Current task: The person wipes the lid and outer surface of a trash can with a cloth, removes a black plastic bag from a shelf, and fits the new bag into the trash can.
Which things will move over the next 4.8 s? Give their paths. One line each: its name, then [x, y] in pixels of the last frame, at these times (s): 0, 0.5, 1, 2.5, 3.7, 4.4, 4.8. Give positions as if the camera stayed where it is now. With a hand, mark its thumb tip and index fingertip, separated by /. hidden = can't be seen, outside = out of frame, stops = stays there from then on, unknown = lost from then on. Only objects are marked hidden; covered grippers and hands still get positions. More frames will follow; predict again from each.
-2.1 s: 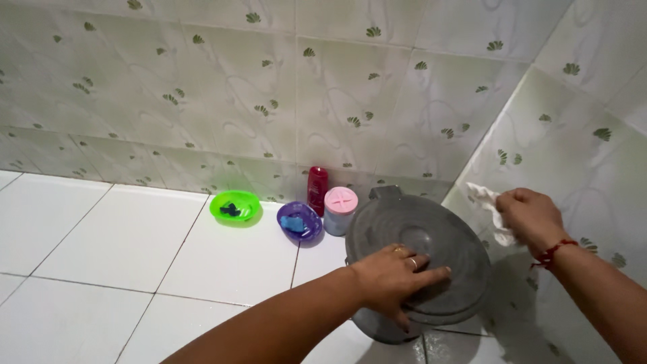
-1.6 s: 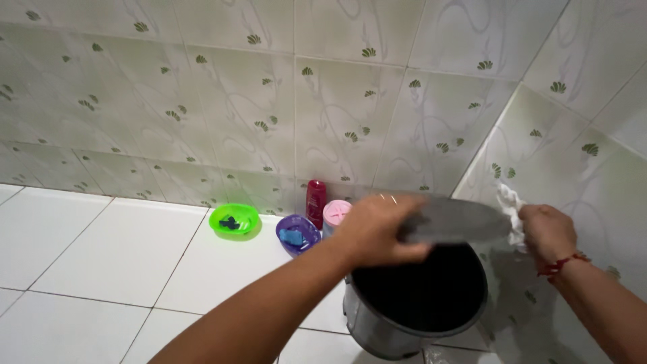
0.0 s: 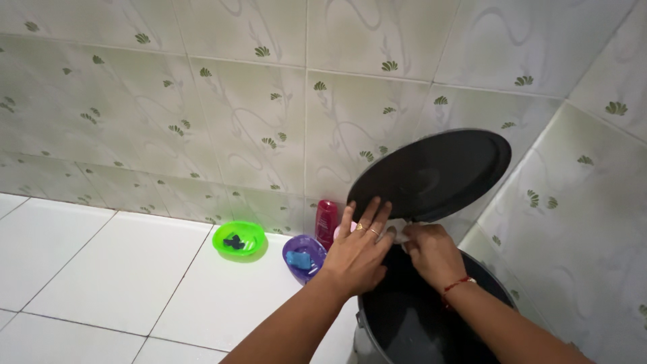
dark grey trash can lid: [430, 177] [436, 177] [442, 181] [448, 184] [440, 186] [434, 180] [433, 179]
white cloth: [398, 229] [397, 236] [400, 232] [395, 237] [397, 237] [410, 236] [406, 234]
left hand: [380, 271]/[391, 230] [379, 274]/[390, 238] [381, 273]/[391, 240] [380, 267]/[383, 244] [379, 273]/[398, 244] [384, 292]/[398, 245] [388, 294]/[398, 243]
right hand: [409, 242]/[405, 230] [409, 248]/[406, 235] [411, 236]/[416, 228] [414, 243]/[409, 232] [416, 244]/[414, 234] [418, 241]/[423, 232] [419, 238]/[422, 229]

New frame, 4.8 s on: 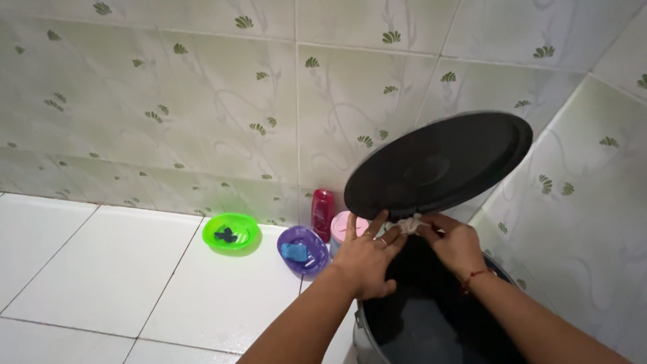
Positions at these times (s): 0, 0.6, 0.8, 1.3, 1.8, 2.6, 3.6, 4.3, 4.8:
left hand: [391, 288]/[401, 234] [391, 289]/[403, 235] [392, 289]/[402, 235] [393, 290]/[402, 236] [392, 291]/[404, 233] [397, 285]/[402, 229] [393, 281]/[403, 231] [392, 272]/[405, 230] [387, 275]/[400, 233]
right hand: [422, 228]/[425, 219] [421, 228]/[421, 220] [418, 231]/[418, 223] [410, 224]/[418, 227] [416, 233]/[416, 222] [419, 227]/[420, 221] [423, 234]/[420, 225] [431, 232]/[422, 220] [448, 234]/[449, 218]

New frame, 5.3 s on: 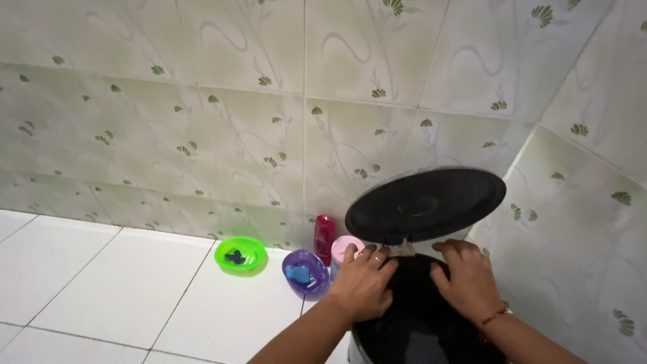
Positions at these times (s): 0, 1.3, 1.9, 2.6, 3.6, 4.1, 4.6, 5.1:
left hand: [387, 295]/[393, 261] [431, 306]/[438, 255] outside unknown
right hand: [435, 266]/[437, 247] [449, 305]/[444, 269] outside unknown

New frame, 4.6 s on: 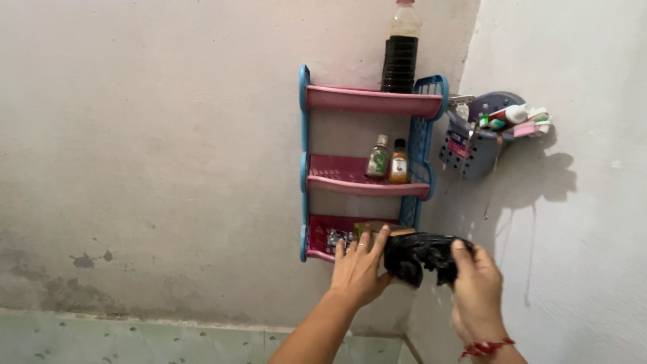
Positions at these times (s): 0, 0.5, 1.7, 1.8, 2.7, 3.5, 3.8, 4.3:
black plastic bag: [425, 256] [453, 313] outside outside outside outside outside outside
left hand: [388, 276]/[384, 225] [387, 283]/[378, 234] outside outside outside outside outside outside
right hand: [458, 245]/[451, 245] [499, 302]/[485, 301] [488, 359]/[487, 361] outside/[485, 363] outside outside outside outside

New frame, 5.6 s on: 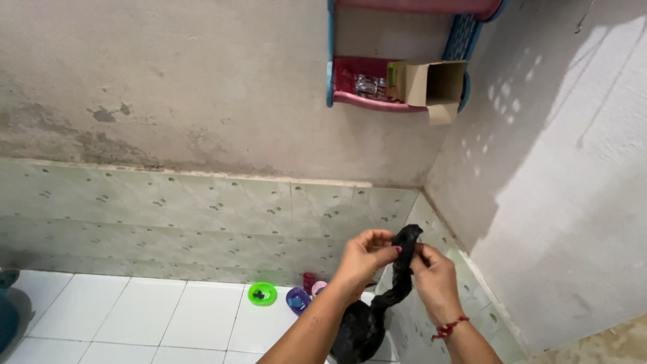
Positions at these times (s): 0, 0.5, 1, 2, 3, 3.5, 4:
black plastic bag: [398, 283] [399, 272] [397, 283] [408, 245] [394, 273] [394, 306] [395, 302]
left hand: [396, 250]/[392, 241] [384, 238]/[379, 245] [369, 229]/[367, 227] [393, 255]/[391, 253] [385, 249]/[383, 247] [354, 243]/[349, 248] [324, 238]/[310, 236]
right hand: [410, 253]/[406, 249] [423, 248]/[414, 249] [427, 246]/[416, 251] [428, 250]/[415, 248] [407, 265]/[396, 271] [453, 263]/[444, 262] [472, 279]/[460, 276]

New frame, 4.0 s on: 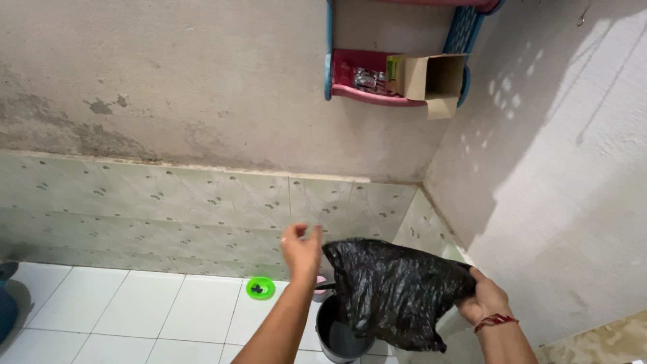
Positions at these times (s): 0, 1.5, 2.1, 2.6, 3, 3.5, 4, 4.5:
black plastic bag: [394, 291] [365, 303] [379, 271] [371, 272] [363, 282] [359, 278] [353, 188] [346, 252]
left hand: [323, 228]/[310, 226] [345, 246]/[344, 223] [332, 244]/[328, 229] [311, 273]/[320, 272] [298, 265]/[304, 249] [283, 270]/[283, 266] [272, 221]/[264, 195] [281, 225]/[274, 239]
right hand: [471, 269]/[459, 266] [385, 282]/[389, 297] [440, 270]/[435, 269] [430, 276]/[420, 274] [413, 264]/[413, 264] [415, 258]/[409, 255] [412, 201]/[416, 174] [387, 228]/[397, 213]

